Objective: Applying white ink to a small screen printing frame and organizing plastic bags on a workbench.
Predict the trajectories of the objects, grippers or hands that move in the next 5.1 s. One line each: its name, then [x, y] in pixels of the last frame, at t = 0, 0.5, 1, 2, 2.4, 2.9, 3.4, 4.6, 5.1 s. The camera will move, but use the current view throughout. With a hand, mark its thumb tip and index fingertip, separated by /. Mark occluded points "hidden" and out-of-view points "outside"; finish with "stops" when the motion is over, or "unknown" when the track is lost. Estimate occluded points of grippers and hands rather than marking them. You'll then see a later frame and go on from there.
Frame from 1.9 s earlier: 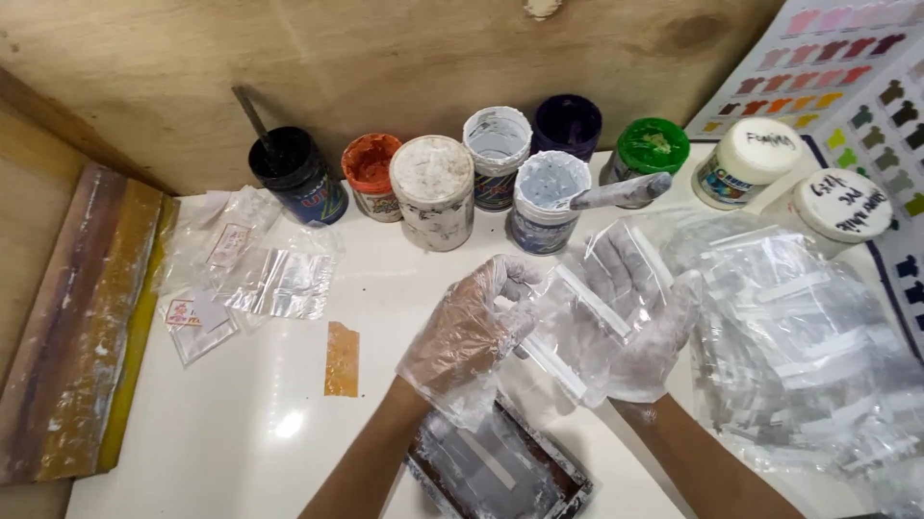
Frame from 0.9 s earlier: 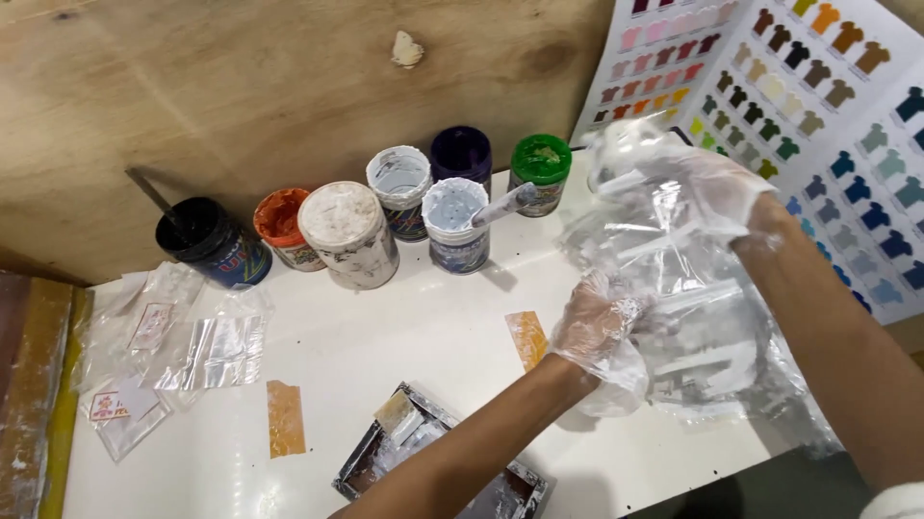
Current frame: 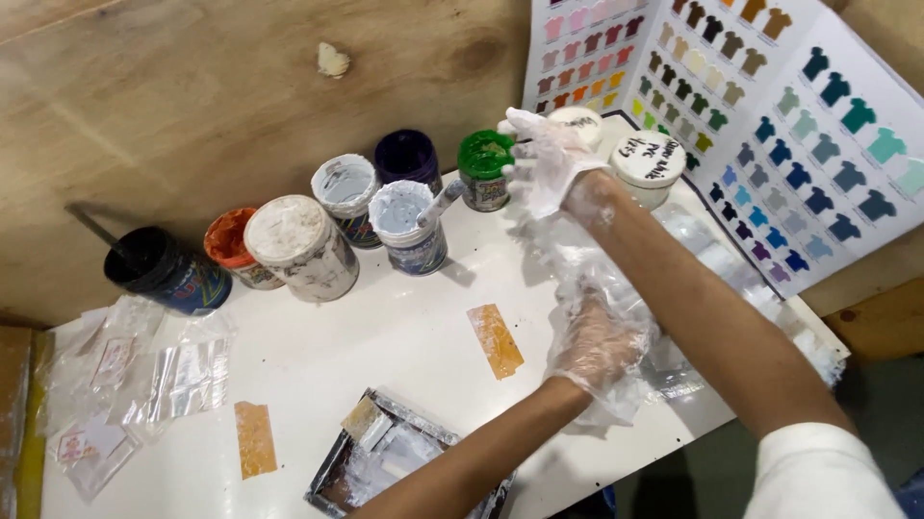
left hand: [652, 328]/[620, 302] [612, 304]/[525, 247] [351, 235]/[382, 276] [327, 277]/[303, 297] [267, 282]/[284, 289] [303, 300]/[287, 286] [315, 320]/[329, 310] outside/[33, 308] [208, 370]/[191, 357]
right hand: [498, 122]/[507, 136] [563, 124]/[564, 143] [501, 162]/[486, 215] [372, 196]/[289, 131] [313, 191]/[313, 260] [294, 199]/[268, 186] [323, 203]/[304, 139] [292, 181]/[281, 182] [226, 220]/[225, 232]

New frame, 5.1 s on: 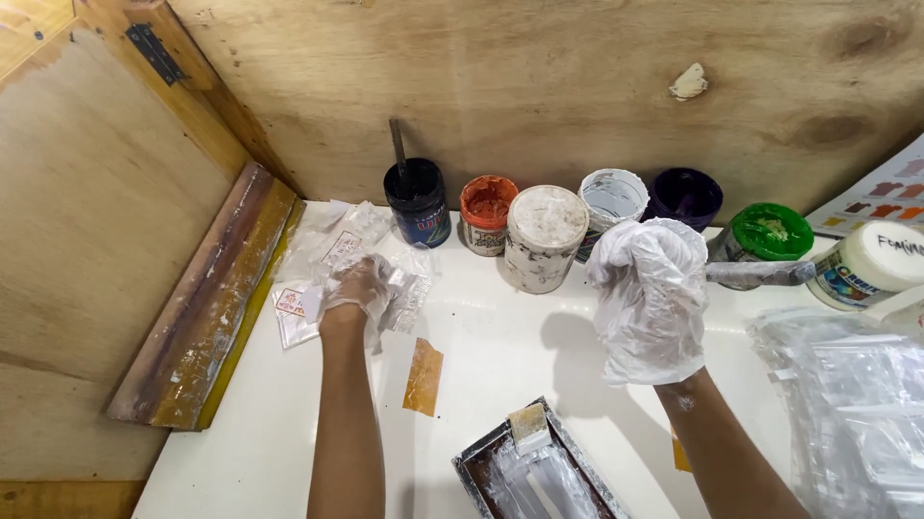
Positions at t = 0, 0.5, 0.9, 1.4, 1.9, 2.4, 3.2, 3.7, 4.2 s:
strip of blank clear plastic bags: hidden hidden [378, 269] [378, 275] [361, 263] [338, 249] [284, 252] [364, 245] [436, 234]
left hand: [386, 294]/[379, 276] [321, 282]/[339, 271] [361, 271]/[352, 261] [368, 259]/[359, 256] [342, 235]/[338, 233] [272, 193]/[262, 194] [162, 215]/[168, 212] [284, 186]/[282, 195] [344, 187]/[336, 188]
right hand: [603, 217]/[589, 226] [543, 256]/[539, 277] [468, 258]/[473, 284] [409, 259]/[398, 229] [400, 260]/[405, 261] [411, 274]/[416, 268] [437, 275]/[433, 271] [442, 278]/[418, 242] [530, 239]/[535, 208]

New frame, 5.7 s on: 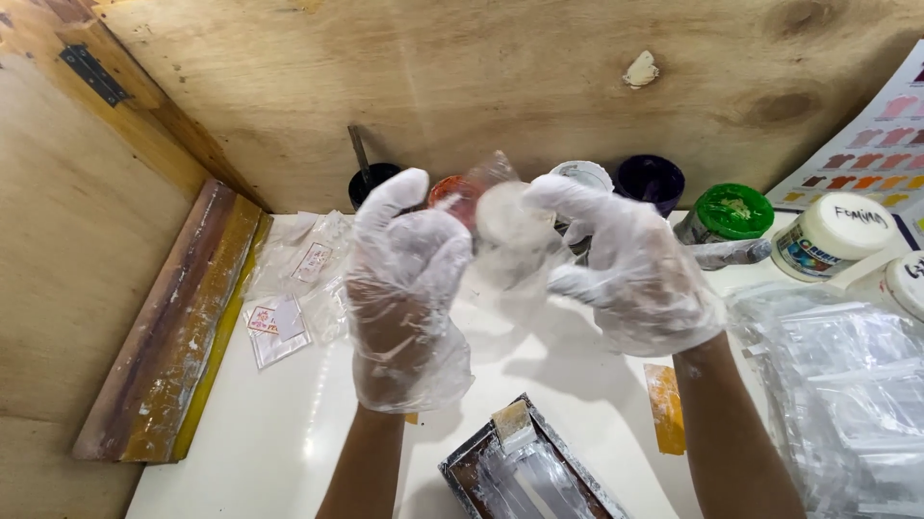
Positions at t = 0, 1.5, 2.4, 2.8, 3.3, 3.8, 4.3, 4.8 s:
strip of blank clear plastic bags: [498, 238] [510, 364] [525, 366] [525, 364] [524, 363] stops
left hand: [476, 246]/[429, 177] [445, 358]/[420, 321] [470, 356]/[449, 311] [462, 360]/[442, 306] [458, 354]/[435, 307] [446, 346]/[428, 304] [460, 369]/[430, 313] [435, 378]/[420, 320]
right hand: [554, 267]/[525, 192] [591, 352]/[589, 314] [608, 353]/[614, 316] [609, 345]/[615, 314] [614, 341]/[620, 313] [611, 337]/[613, 313] [599, 347]/[611, 312] [613, 330]/[619, 309]

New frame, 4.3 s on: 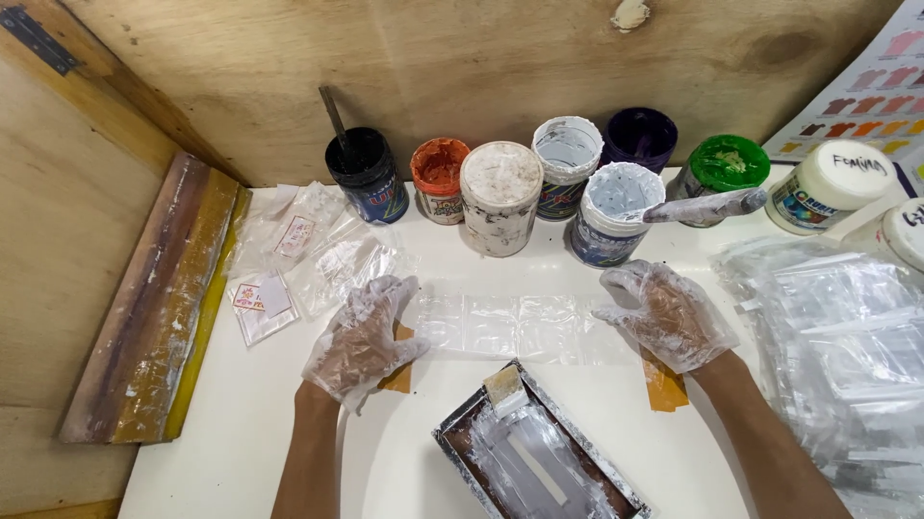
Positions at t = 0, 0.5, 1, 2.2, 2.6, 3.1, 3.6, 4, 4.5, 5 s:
small wooden squeegee: [504, 389] [504, 389] [504, 389] [504, 389] [504, 389] [505, 404] [508, 405] [513, 386] [514, 373] [523, 381]
loose clear plastic bag: hidden hidden hidden hidden hidden hidden hidden [364, 269] [366, 281] [445, 293]
left hand: [447, 336]/[415, 281] [424, 347]/[407, 289] [365, 327]/[349, 314] [371, 270]/[385, 314] [339, 274]/[340, 310] [343, 283]/[344, 313] [356, 286]/[342, 302] [383, 268]/[337, 246] [427, 318]/[402, 294] [374, 451]/[326, 391]
right hand: [589, 309]/[602, 273] [604, 292]/[610, 270] [564, 369]/[561, 384] [527, 395]/[524, 362] [511, 373]/[506, 355] [530, 391]/[542, 399] [513, 399]/[533, 388] [550, 377]/[528, 338] [544, 362]/[526, 329] [563, 361]/[538, 321]

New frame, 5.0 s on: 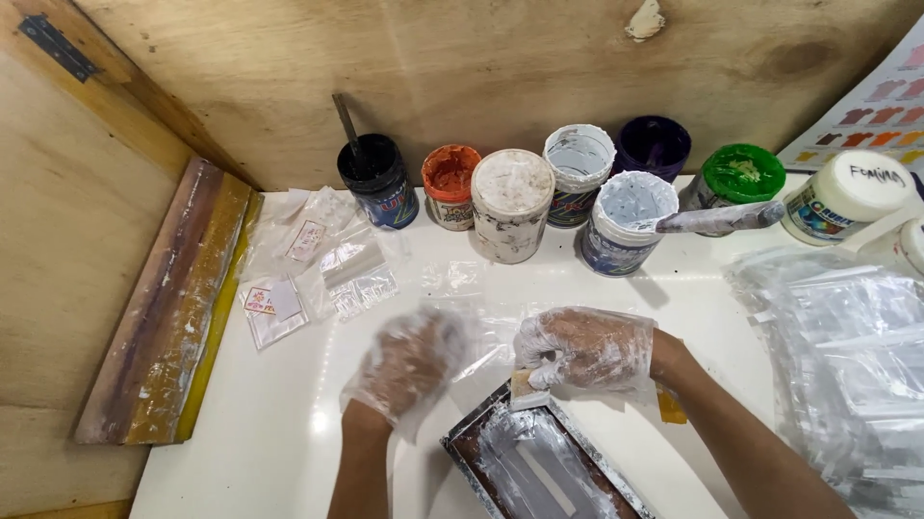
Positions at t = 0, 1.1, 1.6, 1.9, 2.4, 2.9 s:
small black screen printing frame: [541, 467] [541, 467] [541, 467] [541, 467] [511, 458] [509, 452]
small wooden squeegee: [528, 388] [526, 398] [522, 391] [531, 390] [515, 407] [525, 402]
loose clear plastic bag: [450, 300] [284, 272] [283, 289] stops
left hand: [378, 457]/[331, 398] [287, 286]/[272, 292] [386, 274]/[329, 277] [385, 441]/[414, 340] [393, 456]/[441, 348] [481, 363]/[472, 337]
right hand: [569, 367]/[543, 327] [552, 372]/[536, 354] [553, 377]/[551, 364] [564, 371]/[540, 319] [530, 410]/[501, 373] [530, 382]/[514, 371]

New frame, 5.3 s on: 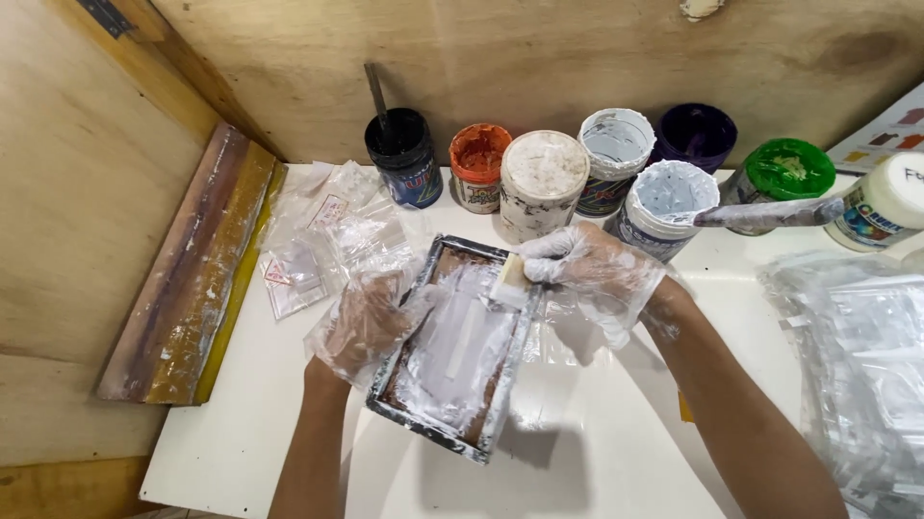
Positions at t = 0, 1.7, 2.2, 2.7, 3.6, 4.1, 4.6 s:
small black screen printing frame: [458, 346] [394, 298] [445, 316] [442, 320] [432, 317] [442, 323] [445, 321]
small wooden squeegee: [511, 281] [498, 248] [456, 273] [462, 275] [445, 278] [443, 294] [448, 276]
left hand: [412, 301]/[411, 292] [319, 277]/[329, 284] [417, 299]/[396, 298] [414, 299]/[397, 283] [400, 290]/[392, 248] [399, 304]/[392, 292] [407, 307]/[402, 291]
right hand: [526, 275]/[543, 296] [501, 244]/[512, 275] [463, 253]/[463, 247] [469, 263]/[467, 258] [450, 276]/[438, 280] [456, 318]/[450, 324] [445, 290]/[464, 292]

